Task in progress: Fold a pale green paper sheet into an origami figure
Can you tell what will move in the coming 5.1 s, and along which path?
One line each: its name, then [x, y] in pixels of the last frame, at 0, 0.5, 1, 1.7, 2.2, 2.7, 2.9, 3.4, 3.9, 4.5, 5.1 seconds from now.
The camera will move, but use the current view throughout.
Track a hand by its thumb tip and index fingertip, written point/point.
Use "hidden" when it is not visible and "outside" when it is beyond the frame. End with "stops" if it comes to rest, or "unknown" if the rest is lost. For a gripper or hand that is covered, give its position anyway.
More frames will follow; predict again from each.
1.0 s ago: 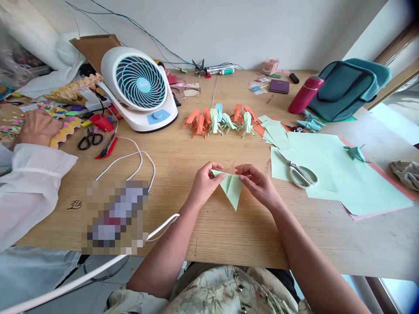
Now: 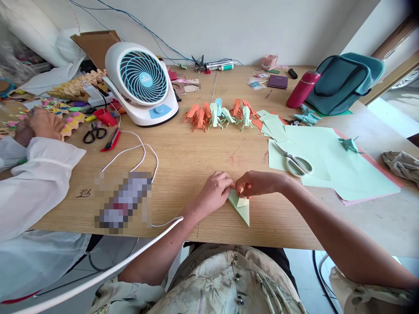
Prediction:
left hand: [226, 188]/[235, 191] [240, 212]/[242, 199] [240, 203]/[239, 199] [237, 200]/[238, 198] [236, 200]/[234, 199] [229, 197]/[228, 195] [228, 196]/[225, 195] [229, 195]/[225, 196] [227, 193]/[223, 196] stops
right hand: [245, 196]/[241, 198] [249, 199]/[243, 201] [255, 195]/[251, 197] [242, 208]/[246, 202] [249, 201]/[250, 201] [245, 201]/[249, 203] [246, 200]/[251, 202] [244, 197]/[245, 199] [242, 194]/[249, 200] [243, 193]/[249, 198] [244, 191]/[247, 193]

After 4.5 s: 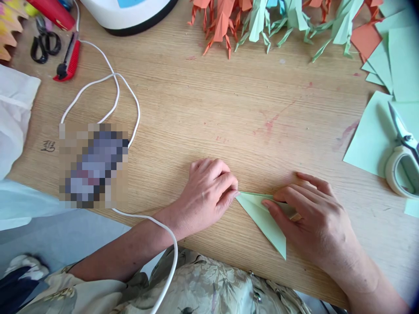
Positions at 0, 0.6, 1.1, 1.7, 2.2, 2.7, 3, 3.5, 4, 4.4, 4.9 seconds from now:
pale green folded paper triangle: [266, 218] [267, 216] [267, 216] [269, 216] [269, 215] [268, 214] [264, 205] [264, 203] [264, 203] [264, 202] [264, 208]
left hand: [235, 189]/[232, 193] [238, 189]/[232, 190] [241, 228]/[257, 216] [238, 229]/[254, 213] [239, 229]/[252, 213] [243, 233]/[254, 217] [260, 256]/[274, 233] [259, 253]/[272, 232] [258, 252]/[271, 231] [257, 252]/[271, 232] [257, 252]/[269, 228]
right hand: [270, 201]/[279, 212] [272, 197]/[277, 200] [272, 198]/[276, 203] [271, 197]/[275, 200] [273, 195]/[278, 197] [285, 209]/[283, 207] [283, 211]/[289, 214] [280, 206]/[287, 211] [279, 204]/[284, 208] [280, 202]/[283, 207] [279, 200]/[281, 202]

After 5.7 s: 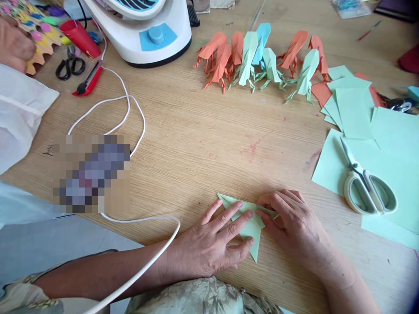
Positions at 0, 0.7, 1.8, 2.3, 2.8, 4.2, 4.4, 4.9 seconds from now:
left hand: [239, 264]/[253, 240] [240, 264]/[252, 240] [237, 271]/[252, 241] [238, 270]/[252, 242] [238, 271]/[255, 239] [235, 266]/[246, 228] [235, 265]/[244, 220] [233, 265]/[237, 215]
right hand: [261, 210]/[261, 211] [260, 210]/[261, 212] [261, 211]/[261, 212] [260, 212]/[260, 211] [261, 211]/[261, 213] [258, 243]/[243, 219] [260, 240]/[245, 217] [263, 239]/[247, 217]

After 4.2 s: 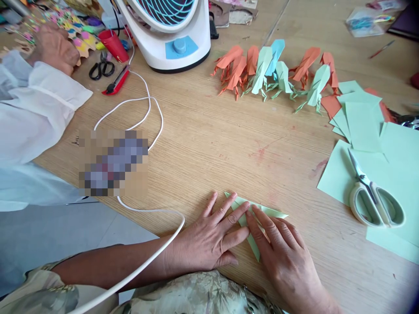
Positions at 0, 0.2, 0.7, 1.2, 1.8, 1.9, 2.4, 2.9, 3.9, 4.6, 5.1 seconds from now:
left hand: [237, 263]/[250, 228] [237, 261]/[249, 219] [235, 261]/[242, 214] [236, 263]/[242, 215] [235, 265]/[242, 215] [234, 264]/[243, 213] [236, 253]/[239, 206] [234, 241]/[238, 204] [231, 226]/[236, 200] [239, 244]/[247, 215] [239, 248]/[250, 219]
right hand: [262, 241]/[248, 218] [263, 239]/[250, 217] [266, 238]/[251, 216] [265, 237]/[251, 216] [264, 236]/[252, 215] [264, 237]/[251, 215] [267, 237]/[251, 216] [252, 230]/[243, 211] [244, 228]/[240, 208] [293, 251]/[281, 233] [269, 249]/[260, 229]

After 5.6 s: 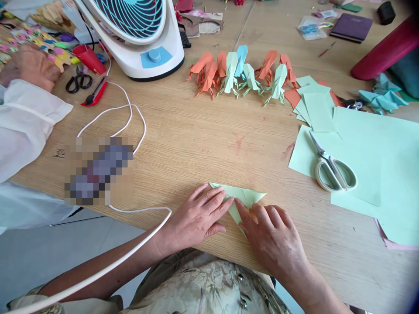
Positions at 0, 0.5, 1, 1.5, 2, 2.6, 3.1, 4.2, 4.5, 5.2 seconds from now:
pale green folded paper triangle: [238, 201] [238, 202] [239, 202] [243, 209] [261, 206] [259, 194] [252, 190] [255, 194] [258, 198] [257, 204]
left hand: [226, 229]/[235, 201] [225, 227]/[234, 200] [226, 227]/[232, 198] [235, 201]/[230, 193] [253, 204]/[253, 202] [269, 186]/[253, 189] [261, 187]/[243, 189] [264, 191]/[242, 192] [265, 192]/[243, 194] [269, 201]/[241, 199]
right hand: [245, 220]/[237, 201] [249, 226]/[242, 207] [251, 229]/[247, 210] [266, 227]/[258, 214] [267, 211]/[271, 221] [261, 189]/[270, 201] [258, 188]/[261, 196] [259, 187]/[261, 192] [273, 181]/[275, 191] [295, 172]/[296, 183]

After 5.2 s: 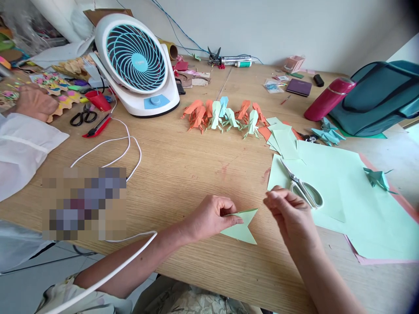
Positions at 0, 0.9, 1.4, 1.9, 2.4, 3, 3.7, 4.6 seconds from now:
pale green folded paper triangle: [241, 226] [237, 217] [233, 223] [228, 226] [229, 222] [248, 201] [244, 205] [245, 208]
left hand: [250, 222]/[227, 222] [244, 211]/[233, 213] [243, 212]/[225, 215] [243, 213]/[227, 218] [225, 180]/[226, 188] [234, 194]/[227, 200] [236, 198]/[228, 203] [237, 200]/[227, 205]
right hand: [268, 195]/[271, 204] [241, 218]/[253, 230] [238, 217]/[246, 228] [235, 220]/[244, 232] [238, 216]/[248, 228] [253, 202]/[253, 206] [251, 203]/[254, 216] [260, 198]/[263, 211]

